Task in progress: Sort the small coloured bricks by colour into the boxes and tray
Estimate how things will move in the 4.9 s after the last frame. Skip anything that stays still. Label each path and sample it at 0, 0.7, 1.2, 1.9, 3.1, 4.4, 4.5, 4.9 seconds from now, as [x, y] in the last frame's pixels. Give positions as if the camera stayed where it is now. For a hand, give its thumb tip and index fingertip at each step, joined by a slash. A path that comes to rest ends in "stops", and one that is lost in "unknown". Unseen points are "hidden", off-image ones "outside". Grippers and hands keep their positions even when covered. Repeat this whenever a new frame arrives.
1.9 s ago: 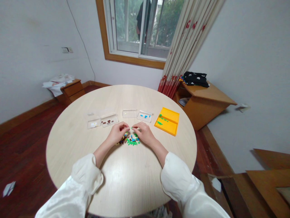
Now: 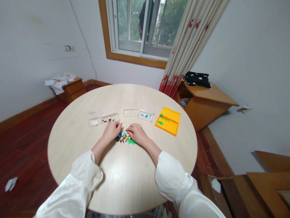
small green brick: [126, 131] [158, 114] [162, 121] [164, 120] hidden hidden hidden hidden
small green brick: hidden hidden hidden hidden [134, 134] [151, 114] [161, 115] [165, 121]
left hand: [122, 124]/[118, 130] [124, 125]/[120, 131] [124, 125]/[121, 131] [123, 125]/[120, 131] [125, 132]/[127, 134] stops
right hand: [127, 132]/[126, 132] [158, 115]/[156, 114] [163, 121]/[161, 120] [167, 121]/[164, 120] [136, 133]/[135, 135] [152, 117]/[150, 114] [162, 116]/[160, 114] [167, 122]/[164, 121]

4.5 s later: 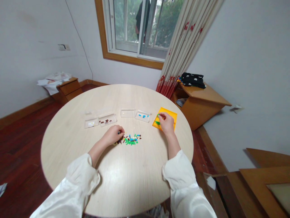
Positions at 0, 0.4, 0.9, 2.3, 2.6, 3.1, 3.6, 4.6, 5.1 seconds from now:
shallow clear plastic box: [128, 113] [128, 113] [128, 113] [128, 113] [128, 113] [128, 113] [128, 113] [125, 120] [125, 120]
small green brick: [158, 115] [162, 121] [160, 122] hidden hidden hidden hidden hidden hidden
left hand: [123, 133]/[124, 135] [122, 133]/[124, 135] [122, 133]/[124, 135] [126, 129]/[125, 128] [126, 129]/[126, 128] [126, 129]/[126, 131] [119, 124]/[120, 126] [119, 126]/[120, 124] [117, 125]/[119, 123]
right hand: [159, 117]/[157, 115] [164, 122]/[161, 121] [163, 123]/[160, 123] [125, 131]/[124, 131] [126, 130]/[126, 132] [127, 129]/[126, 131] [130, 123]/[128, 123] [131, 119]/[130, 118] [136, 131]/[133, 131]

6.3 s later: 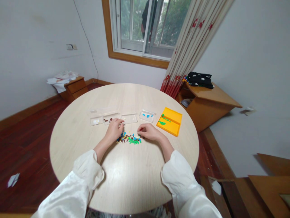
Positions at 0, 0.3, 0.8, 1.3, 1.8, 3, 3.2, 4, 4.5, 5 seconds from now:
small green brick: [138, 134] [142, 122] [159, 113] [162, 119] [161, 120] hidden hidden hidden hidden hidden
small blue brick: hidden hidden [142, 135] [142, 135] [142, 135] [142, 134] [141, 133] [149, 118] [151, 118] [151, 120]
left hand: [123, 123]/[125, 123] [123, 123]/[125, 123] [123, 123]/[125, 123] [123, 123]/[125, 123] [123, 123]/[125, 124] [125, 124]/[121, 129] stops
right hand: [139, 133]/[138, 134] [142, 123]/[142, 122] [159, 114]/[157, 113] [163, 120]/[161, 119] [164, 121]/[160, 119] [143, 134]/[142, 136] [143, 135]/[142, 137] [149, 119]/[147, 119] [153, 119]/[149, 116] [153, 120]/[150, 115]

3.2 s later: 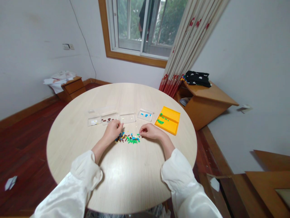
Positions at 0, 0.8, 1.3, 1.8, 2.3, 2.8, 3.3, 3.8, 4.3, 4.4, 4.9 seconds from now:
small blue brick: [140, 133] [147, 117] [149, 117] [149, 119] [149, 119] [149, 120] [149, 120] [149, 120] [149, 120] [149, 120] hidden
small green brick: hidden [138, 135] [138, 135] [138, 135] [138, 135] [138, 135] [137, 134] [138, 130] [138, 131] [138, 131] [135, 126]
left hand: [122, 124]/[119, 129] [123, 124]/[119, 129] [123, 124]/[119, 129] [123, 124]/[119, 129] [123, 124]/[119, 129] [123, 124]/[120, 129] [123, 124]/[120, 129] [123, 124]/[120, 129] [123, 124]/[120, 129] [123, 124]/[120, 129] [131, 127]/[130, 129]
right hand: [141, 135]/[140, 136] [147, 118]/[145, 118] [151, 119]/[147, 115] [151, 119]/[148, 115] [147, 123]/[142, 124] [139, 135]/[137, 135] [139, 134]/[137, 136] [141, 131]/[137, 132] [140, 132]/[138, 133] [140, 132]/[137, 133] [136, 126]/[134, 126]

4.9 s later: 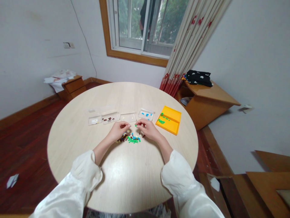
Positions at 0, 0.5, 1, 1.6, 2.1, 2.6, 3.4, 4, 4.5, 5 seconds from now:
small green brick: [136, 126] [131, 125] [132, 125] [132, 126] [132, 125] [132, 125] [133, 124] [163, 118] stops
right hand: [137, 126]/[135, 126] [133, 125]/[131, 126] [132, 126]/[130, 124] [133, 126]/[130, 125] [133, 125]/[130, 123] [133, 126]/[129, 124] [134, 126]/[132, 126] [164, 119]/[163, 119] stops

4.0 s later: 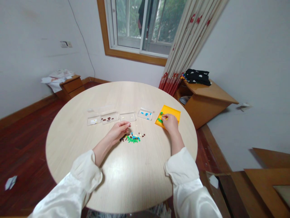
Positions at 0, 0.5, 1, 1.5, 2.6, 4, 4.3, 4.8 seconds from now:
small brown brick: hidden hidden hidden hidden [119, 121] [121, 117] [112, 116] [110, 118]
left hand: [131, 124]/[130, 126] [132, 125]/[129, 126] [131, 124]/[129, 126] [119, 115]/[116, 121] [121, 117]/[118, 123] [122, 119]/[121, 119] [112, 117]/[112, 118] [109, 117]/[110, 118]
right hand: [164, 118]/[162, 117] [163, 119]/[162, 119] [164, 119]/[162, 119] [152, 118]/[149, 118] [141, 133]/[139, 135] [147, 134]/[144, 134] [147, 135]/[144, 137] [143, 129]/[142, 132]

